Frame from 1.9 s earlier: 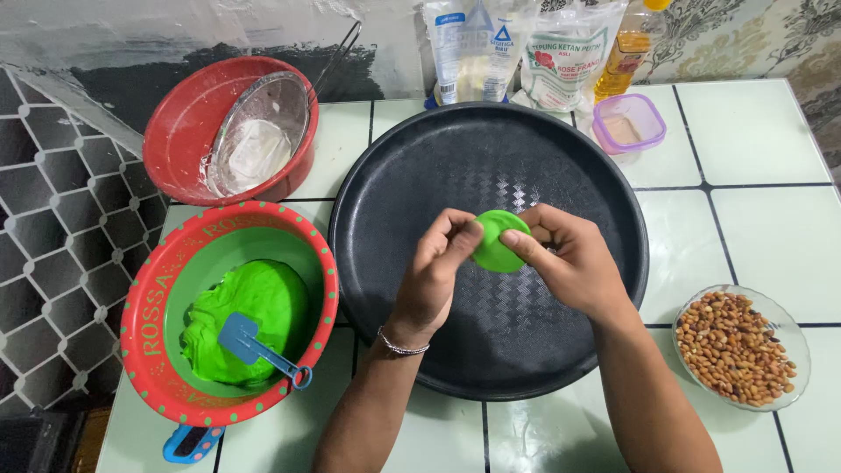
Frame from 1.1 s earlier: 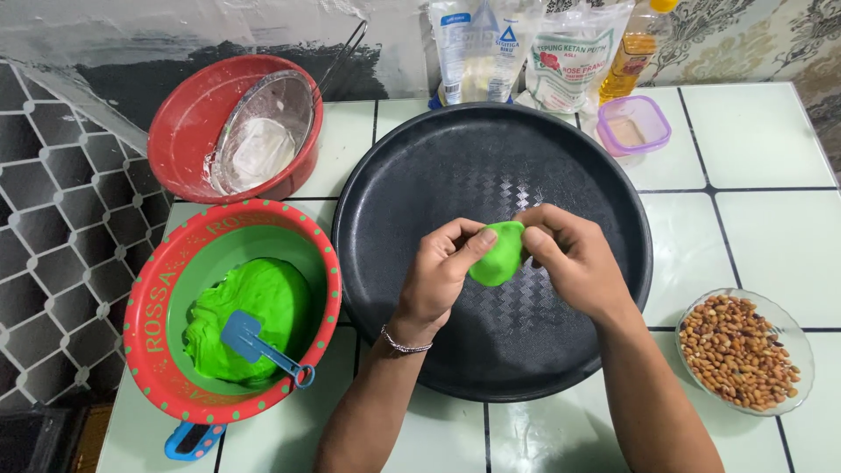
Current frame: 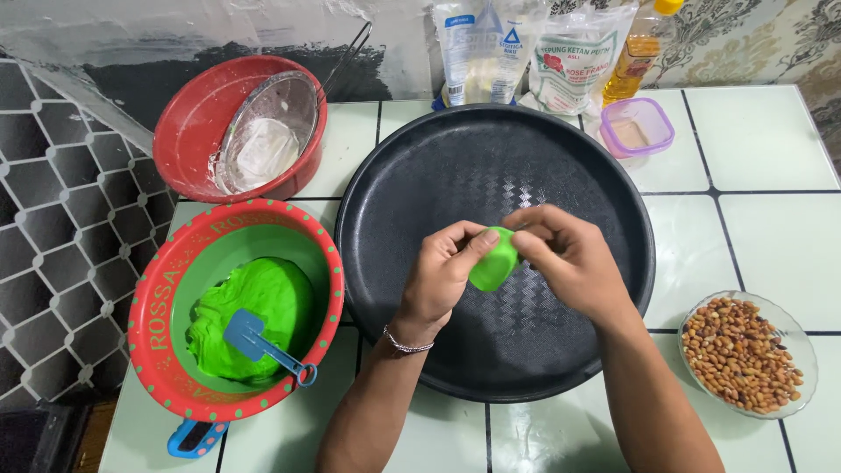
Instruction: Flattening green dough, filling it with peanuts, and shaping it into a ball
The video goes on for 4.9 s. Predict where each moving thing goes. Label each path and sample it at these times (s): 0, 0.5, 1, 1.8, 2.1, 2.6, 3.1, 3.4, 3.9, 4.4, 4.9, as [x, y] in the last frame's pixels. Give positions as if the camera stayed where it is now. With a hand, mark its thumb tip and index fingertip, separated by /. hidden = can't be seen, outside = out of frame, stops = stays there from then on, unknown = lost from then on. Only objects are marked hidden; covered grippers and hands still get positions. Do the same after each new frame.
small green dough disc: [493, 259] [496, 249] [497, 250] [499, 248] [496, 253] [501, 244] [505, 244] [506, 246] [498, 255] [505, 251] [492, 254]
left hand: [495, 235]/[500, 238] [485, 227]/[493, 233] [490, 230]/[495, 235] [488, 226]/[495, 215] [474, 222]/[480, 211] [482, 231]/[463, 194] [486, 230]/[465, 192] [497, 241]/[480, 200] [497, 238]/[501, 241] [501, 233]/[509, 237] [482, 227]/[489, 234]
right hand: [513, 237]/[504, 223] [512, 238]/[507, 229] [514, 233]/[504, 234] [511, 234]/[504, 233] [510, 243]/[501, 235] [512, 231]/[511, 224] [511, 242]/[511, 228] [514, 237]/[510, 229] [516, 233]/[506, 242] [516, 230]/[515, 242] [506, 246]/[502, 243]

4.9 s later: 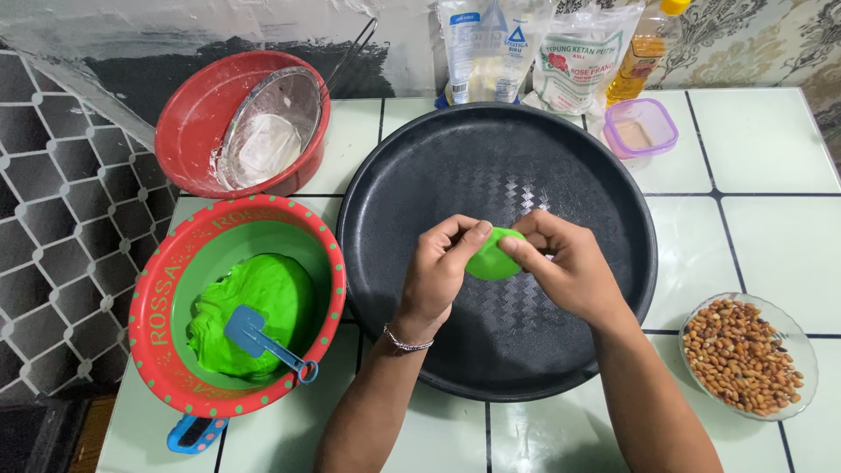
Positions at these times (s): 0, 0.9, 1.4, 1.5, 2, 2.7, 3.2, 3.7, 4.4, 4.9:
small green dough disc: [494, 254] [499, 252] [501, 246] [503, 249] [505, 247] [511, 251] [498, 261] [510, 248] [511, 247] [501, 248]
left hand: [485, 226]/[492, 233] [500, 239]/[501, 235] [493, 232]/[491, 223] [493, 230]/[494, 223] [487, 227]/[497, 227] [512, 245]/[506, 235] [498, 234]/[504, 242] [504, 235]/[509, 234] [510, 246]/[509, 235] [497, 230]/[507, 240]
right hand: [508, 245]/[504, 242] [516, 236]/[505, 238] [518, 233]/[510, 230] [520, 230]/[508, 230] [519, 230]/[513, 233] [523, 229]/[517, 228] [511, 241]/[505, 246] [524, 229]/[520, 227] [527, 226]/[519, 232] [516, 233]/[510, 237]

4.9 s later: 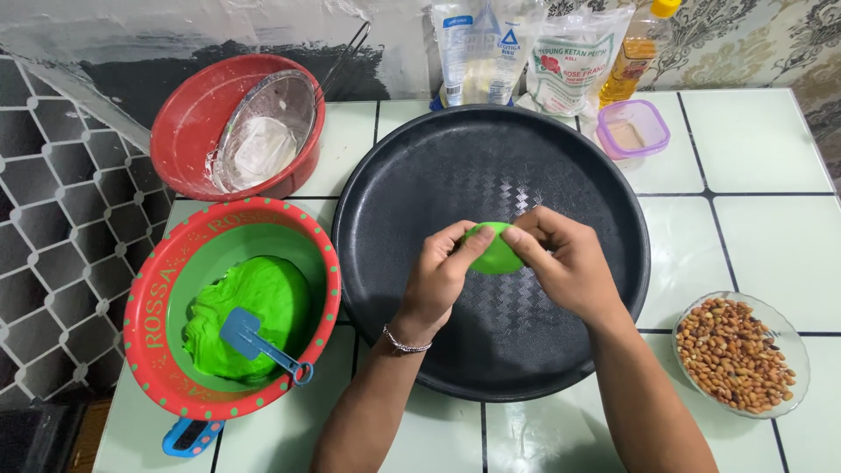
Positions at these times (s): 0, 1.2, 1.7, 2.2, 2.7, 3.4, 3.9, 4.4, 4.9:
small green dough disc: [494, 248] [495, 255] [498, 247] [501, 244] [501, 247] [511, 253] [495, 254] [494, 258] [505, 249]
right hand: [509, 233]/[503, 237] [508, 231]/[503, 239] [518, 224]/[507, 227] [519, 228]/[514, 219] [513, 226]/[505, 231] [524, 228]/[515, 225] [526, 225]/[504, 221] [511, 238]/[501, 241] [522, 226]/[515, 227]

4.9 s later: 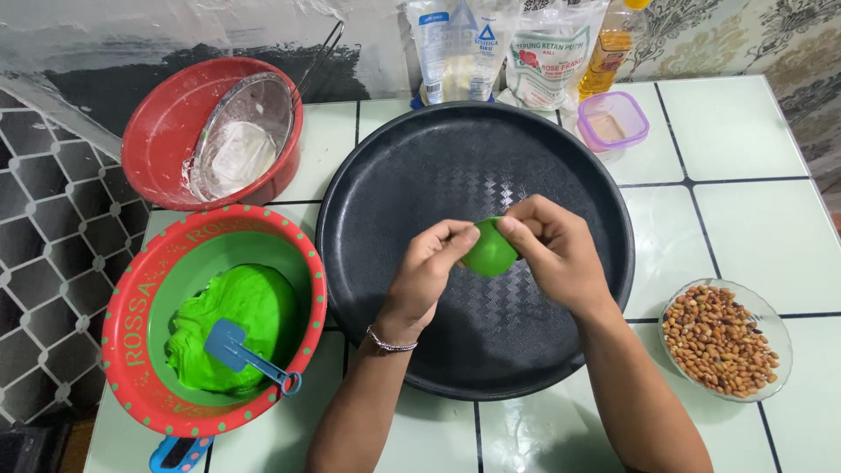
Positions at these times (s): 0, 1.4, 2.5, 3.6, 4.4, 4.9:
small green dough disc: [489, 247] [482, 249] [482, 256] [450, 238] [460, 245] [468, 248]
left hand: [475, 232]/[484, 236] [472, 230]/[480, 229] [475, 230]/[484, 234] [376, 190]/[467, 156] [384, 193]/[483, 162] [397, 193]/[498, 165]
right hand: [505, 224]/[498, 224] [494, 232]/[490, 237] [494, 242]/[485, 245] [464, 289]/[457, 247] [464, 297]/[458, 230] [445, 294]/[446, 236]

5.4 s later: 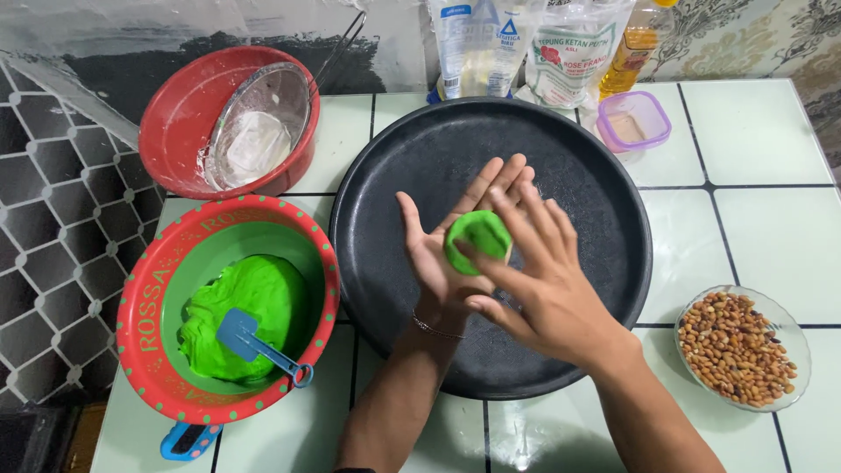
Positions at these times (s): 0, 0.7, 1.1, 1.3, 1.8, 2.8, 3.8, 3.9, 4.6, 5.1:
small green dough disc: [477, 243] [485, 248] [481, 250] [478, 247] [473, 246] [482, 254] [466, 245] [470, 245] [487, 258] [492, 266]
left hand: [399, 191]/[498, 158] [409, 195]/[509, 165] [407, 194]/[506, 165] [402, 193]/[501, 164] [395, 191]/[493, 159] [410, 191]/[512, 166] [394, 192]/[488, 162] [393, 192]/[490, 162] [411, 205]/[503, 173] [420, 205]/[522, 185]
right hand: [468, 304]/[457, 251] [492, 278]/[482, 230] [486, 292]/[474, 243] [480, 297]/[466, 256] [471, 321]/[454, 260] [485, 297]/[488, 230] [467, 332]/[459, 277] [470, 322]/[459, 257] [500, 307]/[501, 227] [488, 322]/[482, 253]

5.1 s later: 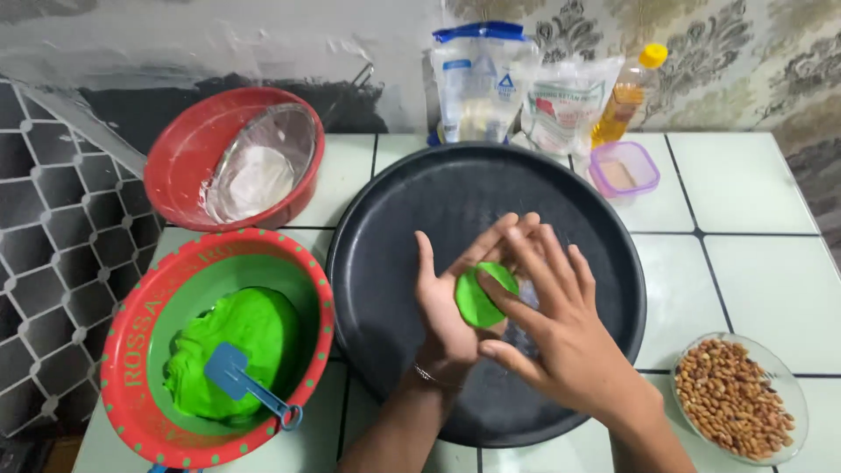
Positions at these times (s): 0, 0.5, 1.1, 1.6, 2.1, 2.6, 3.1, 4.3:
small green dough disc: [486, 294] [482, 287] [470, 282] [463, 278] [467, 281] [476, 286] stops
left hand: [417, 233]/[515, 217] [415, 224]/[511, 206] [399, 225]/[495, 200] [389, 222]/[485, 195] [393, 225]/[482, 198] [404, 226]/[496, 204] stops
right hand: [481, 350]/[476, 282] [469, 344]/[466, 270] [466, 365]/[446, 299] [460, 370]/[448, 293] [483, 334]/[478, 272] [475, 344]/[474, 300] [468, 354]/[459, 299] [487, 339]/[484, 272]

